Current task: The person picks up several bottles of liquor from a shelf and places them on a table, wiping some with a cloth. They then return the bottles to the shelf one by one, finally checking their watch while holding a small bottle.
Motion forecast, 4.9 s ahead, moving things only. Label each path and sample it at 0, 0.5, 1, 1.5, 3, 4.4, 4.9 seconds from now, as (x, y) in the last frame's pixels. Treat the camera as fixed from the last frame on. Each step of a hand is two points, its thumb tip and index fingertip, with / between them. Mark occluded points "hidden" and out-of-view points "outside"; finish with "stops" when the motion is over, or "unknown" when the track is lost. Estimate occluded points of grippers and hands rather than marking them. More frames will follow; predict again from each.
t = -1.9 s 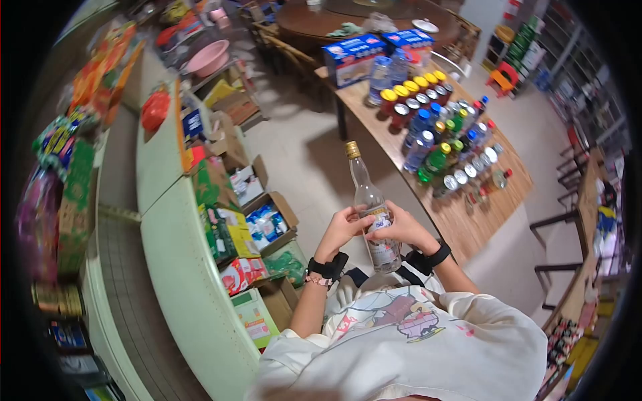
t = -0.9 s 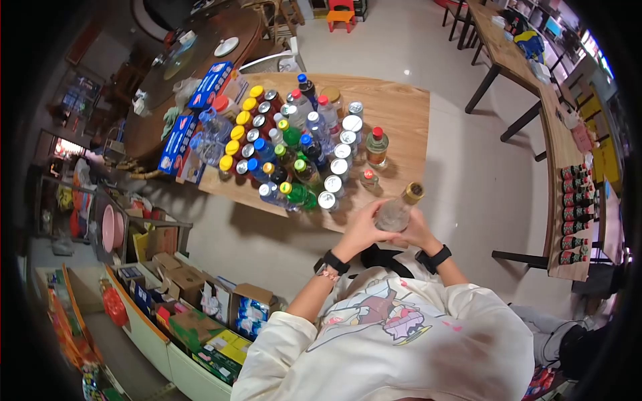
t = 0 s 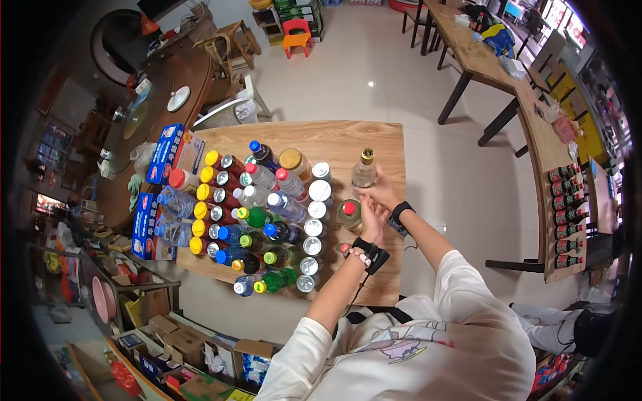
left hand: (365, 194)/(377, 191) (370, 196)/(369, 189) (376, 274)/(379, 266) (306, 338)/(309, 333) unknown
right hand: (356, 188)/(369, 174) (349, 187)/(362, 167) (377, 240)/(384, 222) (341, 304)/(340, 303) unknown

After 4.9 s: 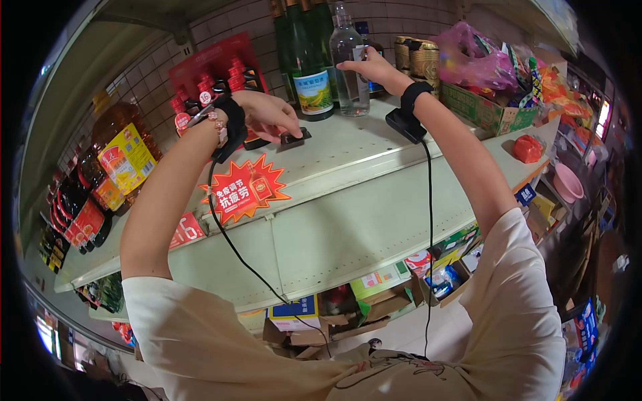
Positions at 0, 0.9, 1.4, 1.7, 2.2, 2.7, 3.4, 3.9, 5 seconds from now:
tall clear liquor bottle with gold cap: (349, 66) (496, 166) (519, 267) (525, 299) outside outside outside stops
left hand: (299, 138)/(294, 132) (500, 132)/(483, 113) (516, 271)/(516, 233) (529, 302)/(530, 280) outside outside outside outside (467, 352)/(453, 361)
right hand: (337, 66)/(358, 54) (463, 142)/(465, 98) (536, 278)/(527, 257) (539, 359)/(522, 340) outside outside outside outside (442, 391)/(442, 392)

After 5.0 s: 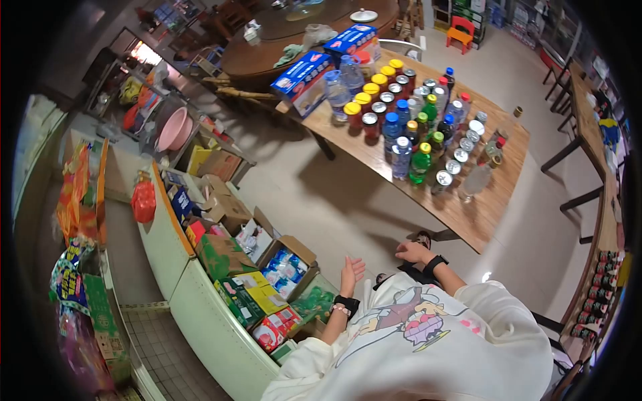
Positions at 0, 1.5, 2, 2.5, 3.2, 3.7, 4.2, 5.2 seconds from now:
tall clear liquor bottle with gold cap: (476, 179) (476, 179) (476, 179) (476, 179) (476, 179) (476, 179) (474, 185) (511, 168)
green cleaning cloth: (291, 53) (291, 53) (293, 52) (285, 60) (362, 237) (455, 247) (500, 218) (523, 159)
left hand: (346, 256)/(361, 259) (274, 71)/(276, 70) (291, 61)/(289, 59) (276, 56)/(281, 55) (331, 207)/(349, 204) (457, 203)/(462, 184) (475, 201)/(470, 175) (504, 192)/(500, 171)
right hand: (397, 256)/(399, 249) (303, 117)/(310, 120) (299, 108)/(304, 108) (291, 92)/(295, 90) (365, 262)/(378, 248) (458, 267)/(465, 257) (507, 231)/(504, 219) (526, 156)/(520, 147)

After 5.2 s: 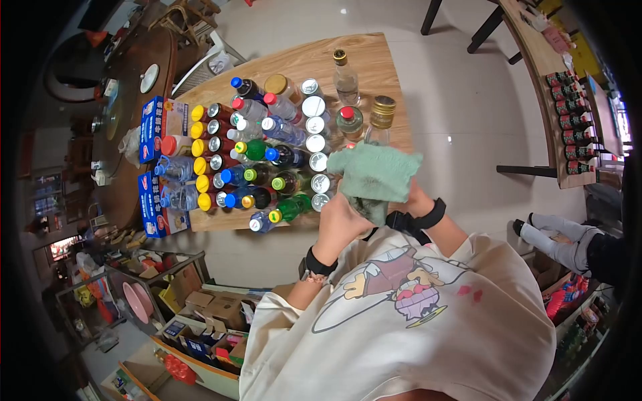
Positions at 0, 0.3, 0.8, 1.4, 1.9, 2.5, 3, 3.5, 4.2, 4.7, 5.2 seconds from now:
tall clear liquor bottle with gold cap: (373, 170) (378, 198) (386, 195) (374, 195) (376, 194) (346, 186) (337, 184) (333, 233) (370, 194) (380, 217) (400, 177)
green cleaning cloth: (376, 175) (399, 160) (434, 106) (431, 126) (377, 189) (403, 214) (393, 219) (384, 220) (398, 215) (391, 190) (430, 168)
left hand: (381, 215)/(361, 186) (375, 245)/(373, 181) (382, 240)/(377, 195) (380, 241)/(357, 198) (380, 231)/(361, 207) (376, 224)/(353, 193) (361, 216)/(342, 185) (371, 236)/(340, 201) (381, 230)/(362, 190) (368, 257)/(393, 227) (338, 207)/(356, 174)
right hand: (376, 172)/(364, 146) (380, 144)/(367, 144) (426, 107)/(412, 95) (436, 136)/(420, 119) (383, 188)/(387, 168) (381, 211)/(385, 191) (379, 213)/(378, 188) (378, 207)/(376, 195) (388, 205)/(381, 193) (385, 186)/(371, 178) (433, 151)/(421, 133)

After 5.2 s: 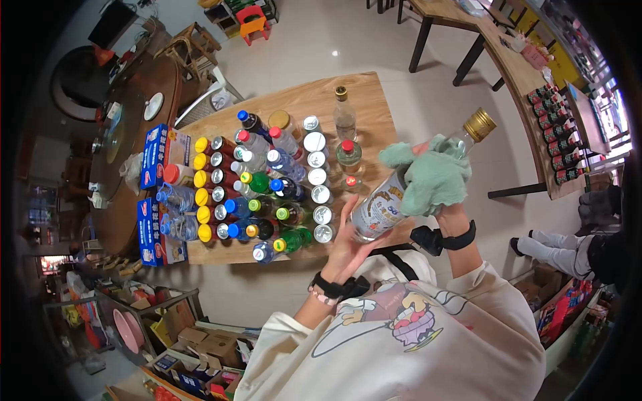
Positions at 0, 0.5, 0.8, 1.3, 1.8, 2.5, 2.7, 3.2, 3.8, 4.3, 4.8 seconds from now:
tall clear liquor bottle with gold cap: (403, 192) (396, 204) (388, 205) (367, 243) (367, 219) (358, 217) (355, 218) stops
small flat liquor bottle with red cap and label: (352, 183) (352, 183) (352, 183) (352, 183) (352, 183) (352, 182) (363, 183) (392, 186) (368, 218) (361, 225) (378, 230)
green cleaning cloth: (431, 176) (390, 239) (396, 237) (394, 240) (426, 216) (367, 184) (361, 183) (416, 192) (420, 206) (416, 193) (408, 200)
left hand: (347, 226)/(360, 199) (354, 232)/(374, 221) (359, 210)/(340, 175) (380, 222)/(376, 236) (372, 211)/(372, 220) (362, 212)/(361, 219) (364, 214)/(361, 217) (345, 243)/(331, 224) (376, 236)/(365, 214) (346, 237)/(348, 220) (353, 231)/(373, 231)
right hand: (431, 165)/(419, 151) (388, 202)/(372, 191) (378, 225)/(375, 201) (382, 220)/(365, 216) (418, 211)/(410, 205) (352, 184)/(355, 178) (350, 183)/(353, 180) (399, 187)/(405, 179) (406, 226)/(410, 188) (434, 179)/(406, 170) (410, 202)/(381, 194)

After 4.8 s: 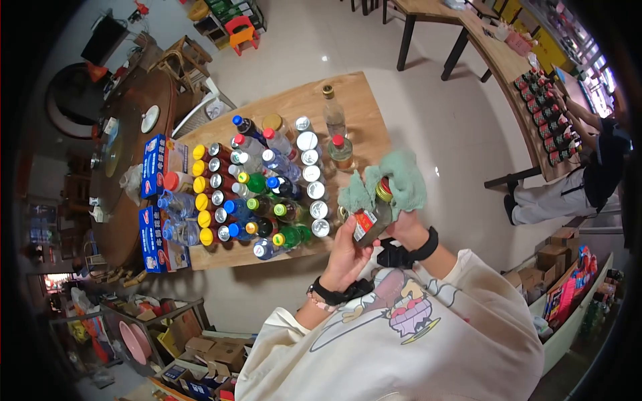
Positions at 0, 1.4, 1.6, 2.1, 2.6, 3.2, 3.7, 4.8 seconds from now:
small flat liquor bottle with red cap and label: (371, 216) (335, 209) (319, 192) (338, 208) (351, 205) (364, 205) (380, 184) (365, 160)
green cleaning cloth: (396, 182) (392, 194) (386, 182) (371, 189) (394, 197) (392, 195) (407, 197) (382, 178)
left hand: (345, 215)/(366, 215) (336, 213)/(330, 203) (314, 206)/(311, 198) (355, 212)/(338, 199) (342, 220)/(338, 202) (342, 214)/(361, 206) (381, 194)/(373, 186) (375, 162)/(369, 151)
right hand: (398, 183)/(371, 179) (367, 198)/(362, 169) (392, 184)/(375, 172) (366, 199)/(367, 175) (373, 204)/(372, 178) (375, 202)/(359, 194) (397, 194)/(390, 179) (375, 163)/(368, 167)

